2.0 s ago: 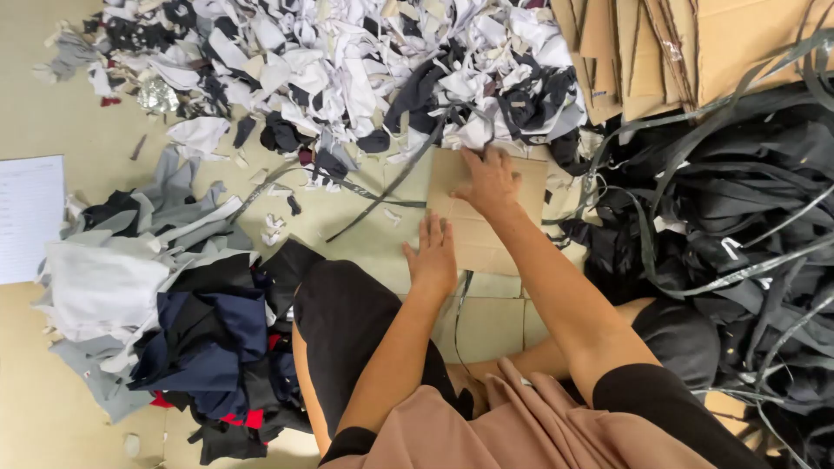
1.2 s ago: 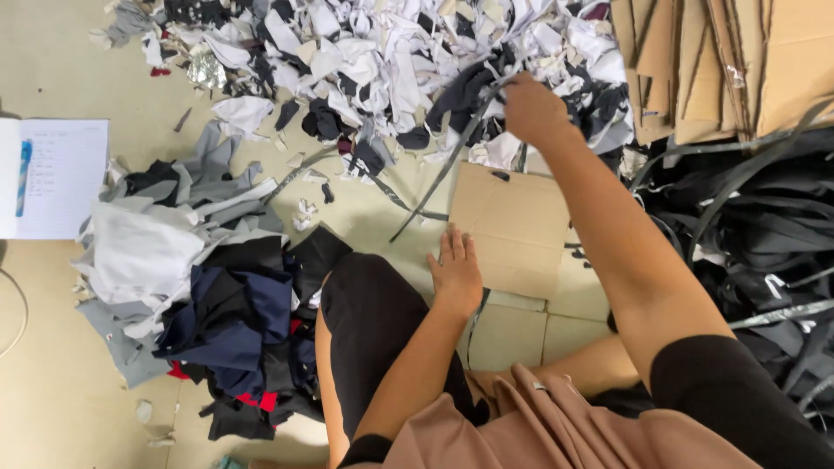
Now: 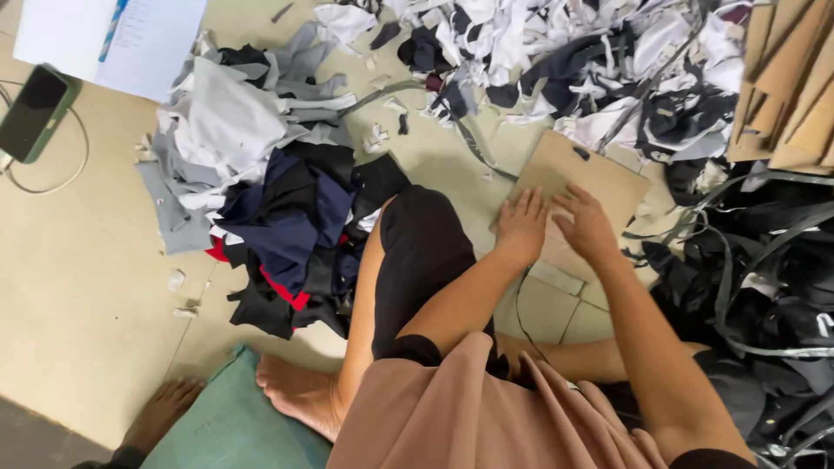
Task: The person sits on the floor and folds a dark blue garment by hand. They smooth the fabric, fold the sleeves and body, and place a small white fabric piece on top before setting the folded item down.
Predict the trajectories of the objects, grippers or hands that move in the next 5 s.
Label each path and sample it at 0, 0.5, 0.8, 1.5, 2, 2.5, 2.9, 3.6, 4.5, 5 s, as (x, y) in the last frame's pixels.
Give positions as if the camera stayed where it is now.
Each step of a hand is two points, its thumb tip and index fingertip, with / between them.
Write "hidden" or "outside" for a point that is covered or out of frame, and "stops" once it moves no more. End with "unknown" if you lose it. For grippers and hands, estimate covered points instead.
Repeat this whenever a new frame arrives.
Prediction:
bunch of navy and black fabric pieces: (289, 215) (289, 215) (289, 215) (307, 198) (365, 199) (652, 287) (620, 294) (662, 298) stops
small black fabric scrap: hidden hidden hidden hidden hidden hidden hidden hidden (577, 213) (537, 160)
notched navy fabric piece: hidden hidden hidden hidden hidden hidden hidden (605, 231) (603, 220) (602, 167)
left hand: (536, 227)/(546, 204) (547, 229)/(559, 207) (538, 228)/(546, 186) (300, 230)/(260, 223) (349, 203)/(346, 178) (621, 274)/(632, 258) (591, 256)/(584, 240) (600, 223)/(599, 222) (551, 208)/(534, 197) (537, 187)/(535, 182)
right hand: (554, 219)/(552, 197) (471, 172)/(466, 164) (467, 164)/(461, 158) (311, 206)/(323, 169) (405, 175)/(400, 168) (702, 255)/(702, 251) (639, 288)/(662, 270) (621, 245)/(635, 211) (615, 228)/(617, 227) (630, 197)/(628, 194)

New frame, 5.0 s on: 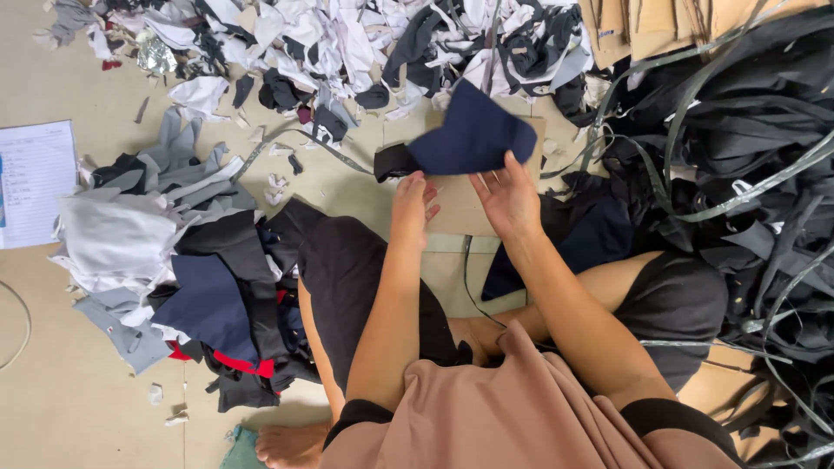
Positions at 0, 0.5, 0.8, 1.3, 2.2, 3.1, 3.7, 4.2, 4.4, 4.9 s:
notched navy fabric piece: (472, 135) (492, 163) (499, 138) (470, 154) (480, 177) (461, 205) (469, 181) (456, 179) (445, 180) (467, 207)
notched navy fabric piece: hidden hidden hidden hidden hidden hidden (475, 183) (466, 178) (496, 168) (508, 201)
left hand: (422, 179)/(422, 173) (458, 174)/(455, 172) (456, 159)/(451, 141) (449, 167)/(442, 155) (445, 196)/(444, 188) (423, 175)/(414, 162) (468, 176)/(465, 169) (454, 169)/(456, 168) (434, 163)/(439, 167) (469, 172)/(473, 168)
right hand: (508, 154)/(508, 150) (493, 188)/(497, 185) (522, 142)/(534, 144) (513, 150)/(536, 131) (525, 186)/(514, 183) (484, 180)/(484, 177) (474, 170)/(472, 169) (472, 171)/(475, 169) (528, 167)/(519, 166) (475, 130)/(494, 125)

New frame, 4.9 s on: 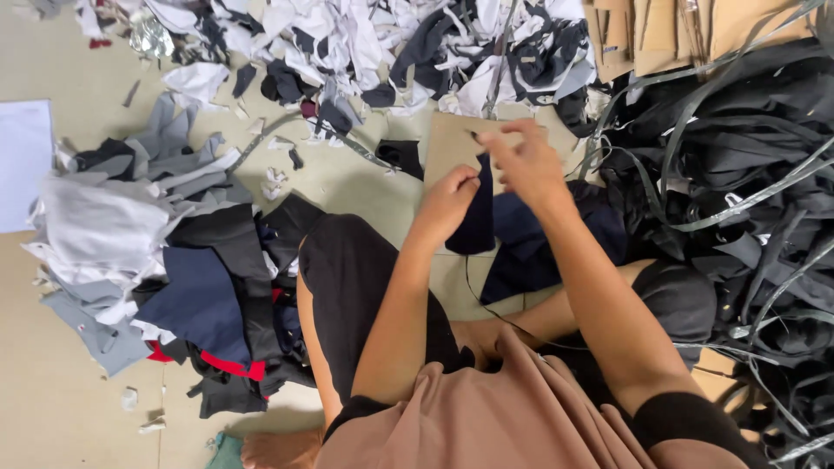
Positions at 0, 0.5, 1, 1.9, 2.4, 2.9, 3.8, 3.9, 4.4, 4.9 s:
notched navy fabric piece: (474, 215) (450, 222) (454, 167) (470, 159) (493, 170) (468, 183) (458, 161) (459, 160) (466, 143) (466, 143)
notched navy fabric piece: (521, 215) (521, 215) (521, 215) (521, 215) (521, 215) (521, 215) (521, 215) (521, 215) (530, 205) (552, 207)
left hand: (479, 179)/(481, 176) (456, 177)/(455, 179) (456, 224)/(445, 210) (457, 225)/(443, 193) (459, 228)/(448, 193) (427, 219)/(418, 213) (414, 210)/(416, 209) (415, 208)/(417, 203) (491, 205)/(489, 193) (526, 226)/(526, 205)
right hand: (485, 139)/(503, 134) (459, 167)/(452, 153) (486, 144)/(481, 123) (505, 132)/(501, 105) (523, 161)/(519, 140) (455, 143)/(458, 124) (441, 213)/(440, 212) (439, 217)/(437, 211) (543, 185)/(559, 180) (560, 206)/(559, 203)

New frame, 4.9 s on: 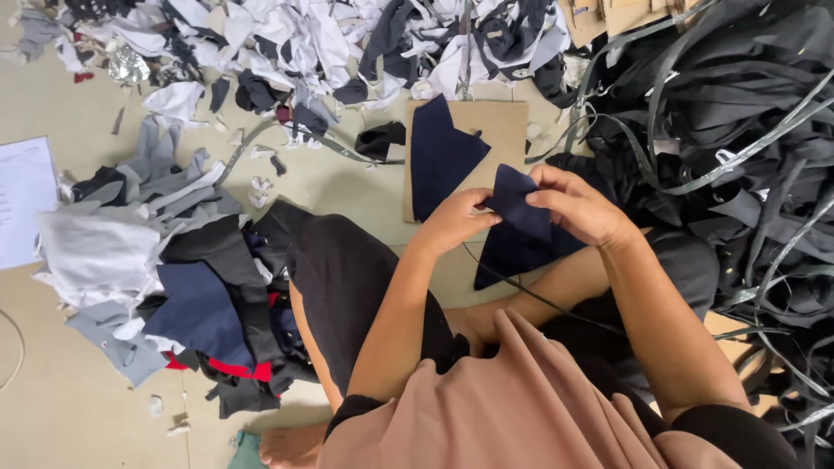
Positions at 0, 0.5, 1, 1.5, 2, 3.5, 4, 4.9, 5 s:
bunch of navy and black fabric pieces: (537, 244) (537, 244) (537, 244) (537, 244) (537, 244) (537, 244) (542, 247) (490, 318) (487, 318)
notched navy fabric piece: (519, 202) (499, 171) (500, 137) (503, 131) (480, 167) (482, 155) (480, 182) stops
left hand: (501, 222)/(500, 200) (473, 181)/(472, 169) (469, 158)/(465, 139) (458, 156)/(452, 137) (443, 170)/(439, 151) (437, 205)/(428, 186) (443, 198)/(436, 184) (454, 236)/(453, 211) (456, 239)/(454, 213)
right hand: (530, 199)/(529, 195) (517, 158)/(520, 146) (513, 123)/(517, 114) (488, 215)/(501, 185) (499, 208)/(502, 189) (473, 141)/(474, 142) (542, 237)/(551, 205) (471, 279)/(471, 258) (472, 291)/(470, 274)

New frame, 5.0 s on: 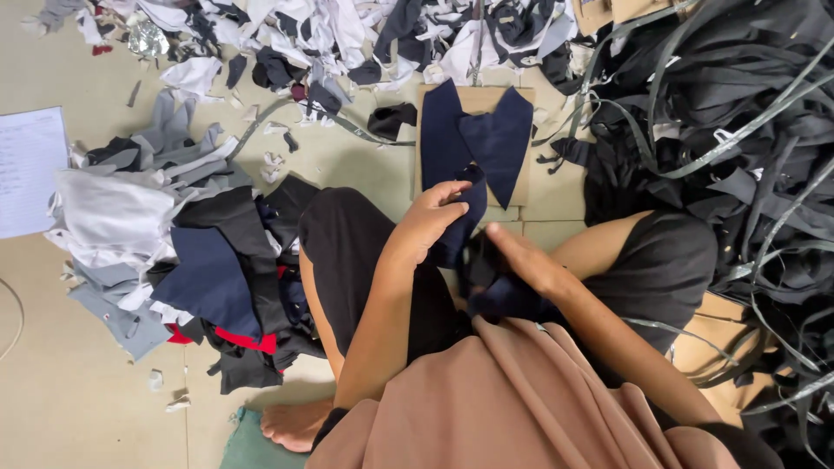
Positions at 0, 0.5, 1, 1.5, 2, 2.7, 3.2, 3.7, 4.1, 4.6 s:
bunch of navy and black fabric pieces: (498, 280) (504, 273) (504, 273) (504, 273) (504, 273) (490, 266) (482, 256) stops
wide navy fabric piece: (460, 218) (492, 211) (496, 171) (478, 172) (491, 169) (508, 176) (504, 214) (471, 134) (466, 122) (466, 105)
small navy fabric scrap: hidden hidden hidden (459, 173) (391, 173) (395, 186) stops
left hand: (469, 205)/(468, 183) (494, 256)/(498, 212) (477, 198)/(482, 169) (451, 194)/(458, 174) (418, 193)/(413, 177) (470, 222)/(470, 216) (470, 222)/(473, 210) (435, 129)/(436, 123) (427, 121)/(423, 115) (425, 126)/(406, 99)
right hand: (483, 254)/(482, 241) (505, 213)/(502, 202) (528, 180)/(522, 186) (477, 184)/(480, 187) (529, 148)/(522, 150) (548, 160)/(533, 162) (534, 172)/(528, 180) (509, 136)/(512, 121) (502, 114)/(508, 101) (513, 99)/(517, 93)

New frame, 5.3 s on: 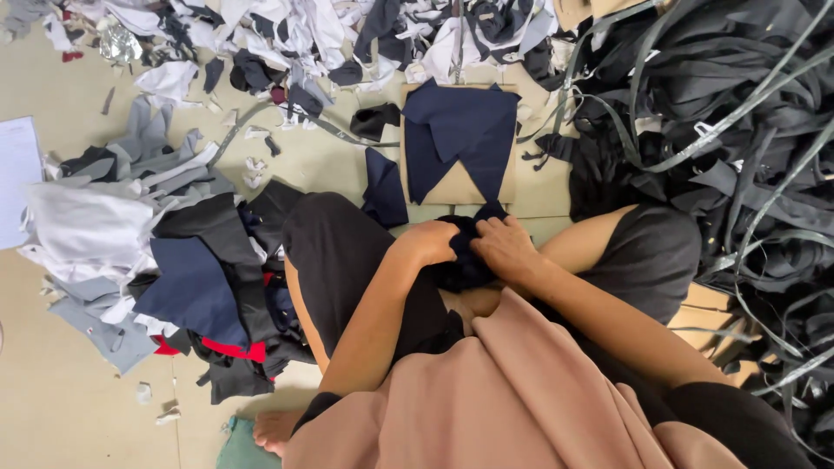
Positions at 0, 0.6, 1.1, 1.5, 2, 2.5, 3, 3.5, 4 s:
bunch of navy and black fabric pieces: (465, 251) (468, 263) (480, 261) (476, 259) (468, 268) stops
angular navy fabric piece: hidden hidden (495, 255) (489, 232) (497, 213) (488, 217) (479, 216) (457, 145) (459, 165)
left hand: (454, 255)/(455, 235) (453, 219)/(462, 202) (461, 256)/(468, 250) (465, 250)/(471, 246) (490, 245)/(496, 188) (475, 210)/(488, 203) (468, 217)/(468, 223) (426, 143)/(427, 145) (423, 167)/(424, 155)
right hand: (483, 258)/(480, 248) (483, 251)/(472, 249) (526, 228)/(521, 219) (503, 240)/(506, 230) (509, 205)/(515, 211) (471, 209)/(479, 150) (479, 188)/(488, 193) (489, 160)/(491, 151) (492, 180)/(497, 165)

